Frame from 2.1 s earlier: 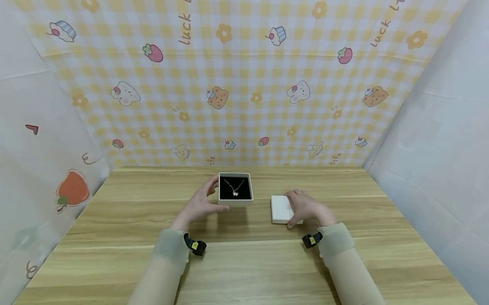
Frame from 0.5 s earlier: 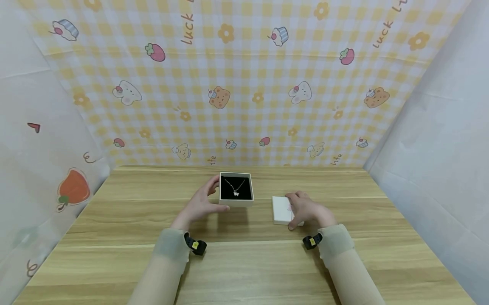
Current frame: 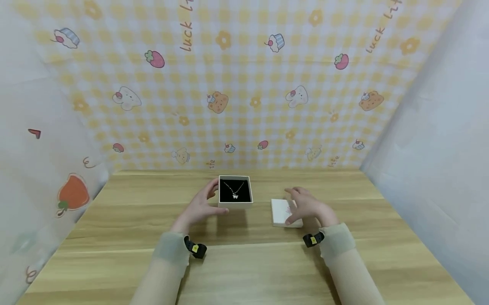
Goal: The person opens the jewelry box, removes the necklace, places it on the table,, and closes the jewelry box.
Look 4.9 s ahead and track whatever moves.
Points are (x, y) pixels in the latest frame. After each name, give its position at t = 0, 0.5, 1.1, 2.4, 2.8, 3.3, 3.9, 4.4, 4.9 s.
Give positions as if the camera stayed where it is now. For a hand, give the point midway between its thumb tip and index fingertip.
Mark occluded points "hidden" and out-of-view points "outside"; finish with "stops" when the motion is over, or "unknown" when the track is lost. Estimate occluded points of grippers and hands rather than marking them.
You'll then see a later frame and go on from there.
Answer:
white jewelry box base: (235, 192) (236, 192) (237, 192) (237, 194) (238, 194) (238, 194) (237, 197) (235, 199) (235, 203)
black foam necklace insert: (235, 191) (235, 191) (236, 192) (237, 192) (237, 192) (238, 194) (237, 196) (235, 199) (235, 203)
silver butterfly necklace: (235, 195) (236, 195) (237, 196) (238, 196) (238, 196) (238, 198) (237, 199) (235, 202) (235, 206)
right hand: (283, 206) (261, 195) (247, 192) (247, 193) (247, 193) (247, 194) (246, 196) (245, 199) (243, 203)

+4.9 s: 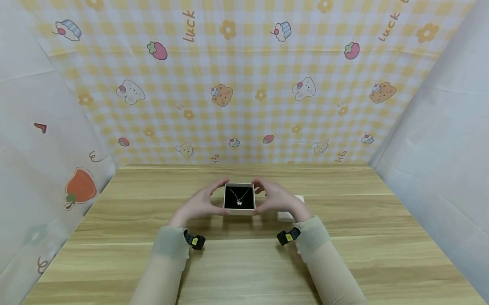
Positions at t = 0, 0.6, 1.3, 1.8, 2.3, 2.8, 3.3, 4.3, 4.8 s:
white jewelry box base: (239, 199) (238, 205) (238, 209) stops
black foam necklace insert: (239, 198) (238, 203) (238, 207) stops
silver butterfly necklace: (239, 202) (239, 207) (238, 210) stops
left hand: (227, 196) (226, 203) (226, 207) (226, 208) (226, 209) (226, 208) (221, 201) (227, 205) (230, 209)
right hand: (248, 198) (247, 203) (246, 207) stops

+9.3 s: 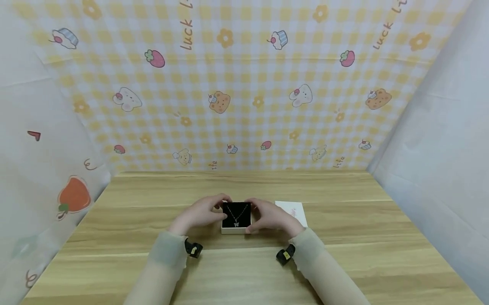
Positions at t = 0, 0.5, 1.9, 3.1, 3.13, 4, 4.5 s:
black foam necklace insert: (236, 215) (236, 215) (237, 215) (236, 209) (236, 208) (237, 200) (238, 198)
silver butterfly necklace: (236, 222) (236, 222) (236, 222) (236, 215) (236, 214) (236, 207) (237, 205)
left hand: (226, 210) (228, 210) (225, 217) (223, 209) (224, 209) (225, 198) (226, 196)
right hand: (241, 218) (241, 218) (241, 216) (240, 219) (240, 219) (242, 215) (251, 203)

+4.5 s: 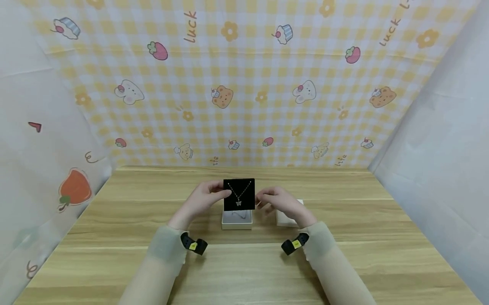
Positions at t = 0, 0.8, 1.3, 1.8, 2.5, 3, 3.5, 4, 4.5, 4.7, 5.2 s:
black foam necklace insert: (239, 194) (243, 198) (247, 202) (245, 201) (247, 204) (246, 206) (245, 207) (246, 209) (247, 211) stops
silver butterfly necklace: (238, 201) (242, 205) (245, 209) (243, 207) (244, 209) (244, 212) (242, 213) (243, 215) (245, 217) stops
left hand: (228, 192) (232, 195) (235, 199) (233, 198) (236, 198) (237, 200) (237, 197) (237, 202) (239, 204) stops
right hand: (253, 199) (238, 191) (249, 187) (244, 192) (243, 190) (248, 190) (245, 189) stops

